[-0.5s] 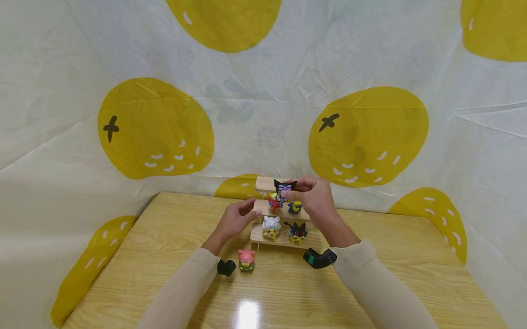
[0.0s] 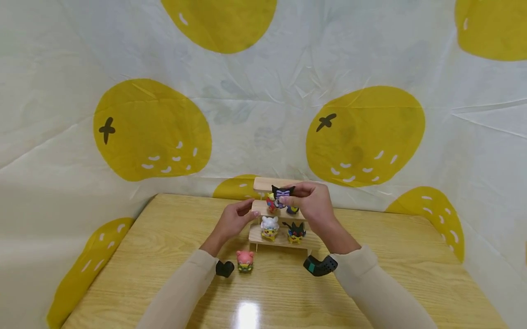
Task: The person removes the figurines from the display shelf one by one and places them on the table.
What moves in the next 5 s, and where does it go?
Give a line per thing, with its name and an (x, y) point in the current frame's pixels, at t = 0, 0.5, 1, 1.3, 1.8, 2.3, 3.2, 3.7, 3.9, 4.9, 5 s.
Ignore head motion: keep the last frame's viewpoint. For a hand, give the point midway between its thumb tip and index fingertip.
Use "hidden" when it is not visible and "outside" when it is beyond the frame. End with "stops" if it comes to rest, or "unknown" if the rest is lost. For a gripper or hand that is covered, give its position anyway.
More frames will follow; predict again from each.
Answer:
black and purple figurine: (282, 196) (280, 202) (279, 208) (280, 210) (280, 214) (279, 221) (275, 233) (273, 238) (272, 240) (270, 247) (270, 247)
right hand: (287, 194) (285, 200) (284, 205) (284, 208) (285, 214) (283, 220) (279, 231) (277, 236) (276, 238) (275, 245) (275, 246)

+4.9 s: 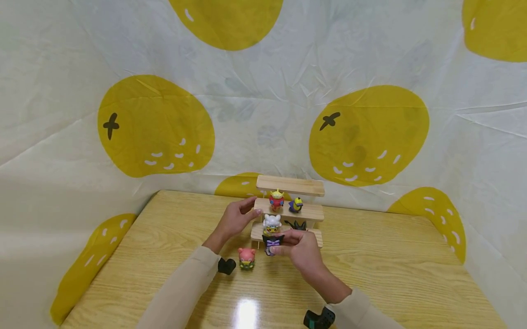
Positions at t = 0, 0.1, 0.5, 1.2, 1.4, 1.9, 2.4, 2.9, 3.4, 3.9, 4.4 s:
black and purple figurine: (273, 245) (273, 245) (272, 249) (272, 252) (272, 253) stops
right hand: (277, 243) (277, 244) (277, 247) (276, 251) (276, 252) stops

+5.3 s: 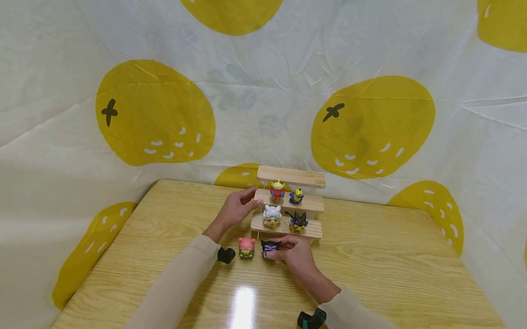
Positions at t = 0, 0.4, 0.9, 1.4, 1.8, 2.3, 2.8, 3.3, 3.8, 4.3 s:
right hand: (274, 250) (273, 251) (273, 251) (271, 252) (271, 253) (276, 250) (288, 248) (301, 245) (314, 236) (316, 225)

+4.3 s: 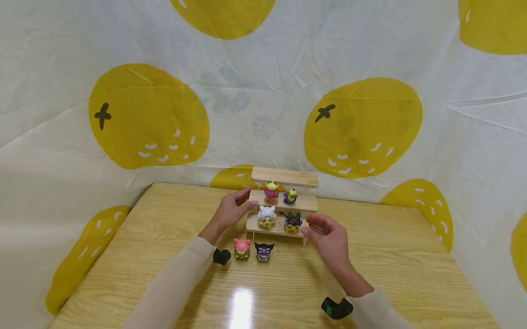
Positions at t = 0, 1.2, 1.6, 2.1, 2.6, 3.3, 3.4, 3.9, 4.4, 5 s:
blue and yellow figurine: (291, 196) (291, 196) (291, 196) (294, 194) (298, 196) (301, 203) (301, 204) (302, 211) (301, 218) (298, 226)
right hand: (310, 224) (295, 192) (295, 193) (299, 191) (302, 193) (306, 201) (307, 201) (307, 208) (307, 216) (303, 226)

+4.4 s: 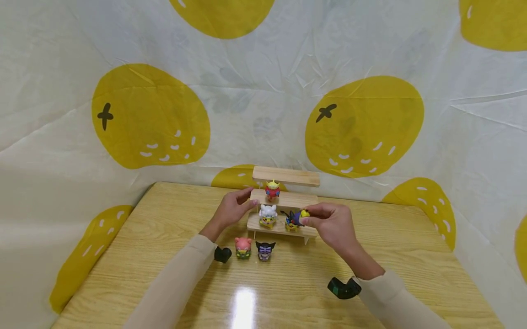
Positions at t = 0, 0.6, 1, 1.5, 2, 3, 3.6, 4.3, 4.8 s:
blue and yellow figurine: (301, 218) (298, 226) (297, 232) (295, 238) (293, 242) (289, 246) (286, 248) stops
right hand: (307, 216) (303, 226) (301, 230) (300, 237) (298, 241) (293, 244) (290, 248) stops

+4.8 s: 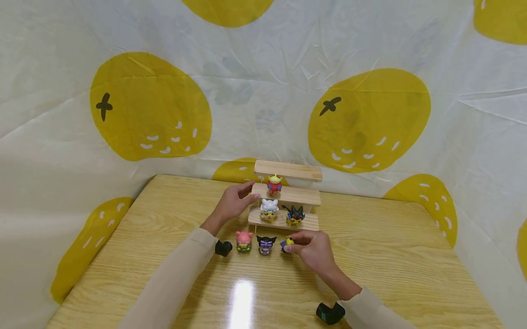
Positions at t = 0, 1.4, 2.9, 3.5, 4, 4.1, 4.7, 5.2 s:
right hand: (291, 245) (290, 249) (296, 244) (301, 225) (296, 201) (295, 197) (285, 182) (280, 181)

